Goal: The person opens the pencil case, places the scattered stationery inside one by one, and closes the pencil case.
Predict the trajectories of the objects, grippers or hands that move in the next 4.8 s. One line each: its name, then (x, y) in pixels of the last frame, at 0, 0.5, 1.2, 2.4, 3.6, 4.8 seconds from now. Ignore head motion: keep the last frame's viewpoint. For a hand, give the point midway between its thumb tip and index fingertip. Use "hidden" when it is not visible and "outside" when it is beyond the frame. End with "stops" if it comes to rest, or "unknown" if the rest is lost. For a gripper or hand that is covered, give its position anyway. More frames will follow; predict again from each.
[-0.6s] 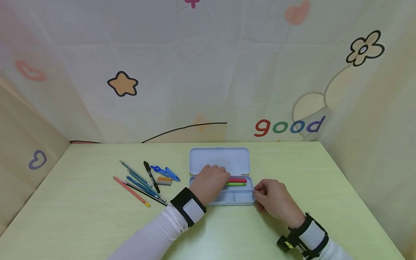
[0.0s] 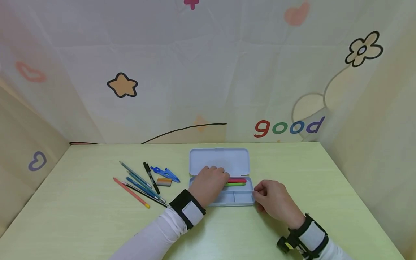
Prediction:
left hand: (226, 179) (224, 179) (212, 180) (171, 178) (139, 188) (138, 191)

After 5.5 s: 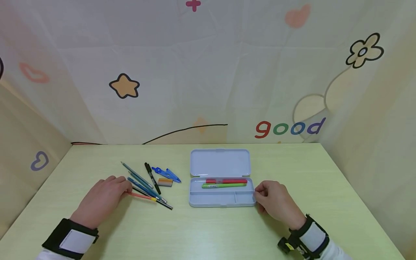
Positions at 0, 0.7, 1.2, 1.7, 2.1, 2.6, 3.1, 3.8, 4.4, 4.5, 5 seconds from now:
orange pencil with yellow eraser: (134, 194) (145, 186) (158, 178) (172, 172) (187, 170) (199, 170) (210, 174) (221, 179) (223, 184) stops
left hand: (138, 190) (150, 185) (162, 178) (172, 175) (186, 171) (197, 171) (207, 174) (218, 177) (221, 179) stops

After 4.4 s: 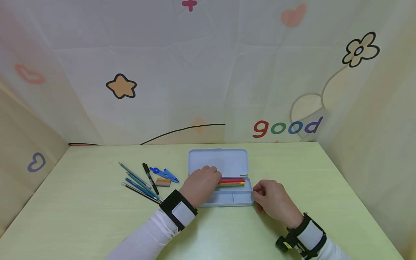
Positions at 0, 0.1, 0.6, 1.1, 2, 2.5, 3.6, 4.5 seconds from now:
left hand: (219, 179) (219, 180) (220, 182) (221, 182) (221, 183) (217, 182) (180, 178) (149, 182)

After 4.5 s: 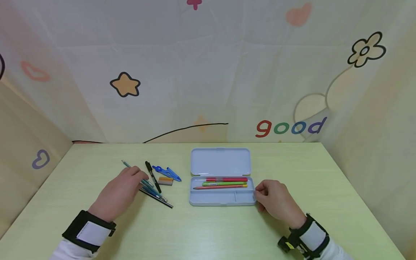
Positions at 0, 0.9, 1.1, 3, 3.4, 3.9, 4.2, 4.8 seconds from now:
black pencil: (148, 194) (148, 194) (149, 195) (148, 195) (151, 192) (158, 187) (163, 185) (173, 180)
left hand: (151, 180) (147, 186) (147, 187) (144, 185) (147, 185) (150, 183) (153, 180) (162, 176)

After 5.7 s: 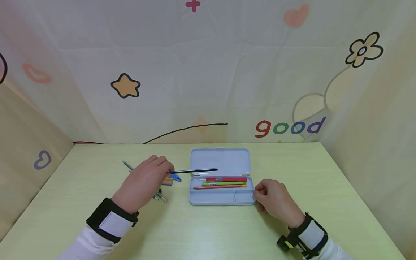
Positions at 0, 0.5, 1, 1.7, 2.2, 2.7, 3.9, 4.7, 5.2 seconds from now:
black pencil: (187, 171) (197, 169) (206, 169) (216, 169) (222, 171) (224, 176) (223, 186) stops
left hand: (176, 172) (185, 170) (193, 169) (202, 170) (208, 172) (211, 175) (215, 184) (215, 185) (212, 182)

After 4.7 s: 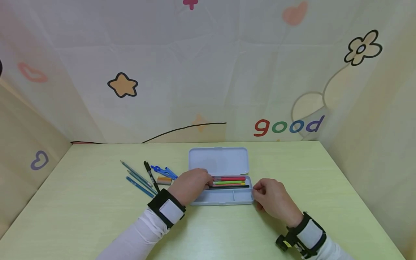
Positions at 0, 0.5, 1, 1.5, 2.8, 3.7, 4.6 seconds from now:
left hand: (213, 184) (210, 182) (193, 175) (177, 174) (146, 183) (145, 186) (146, 183)

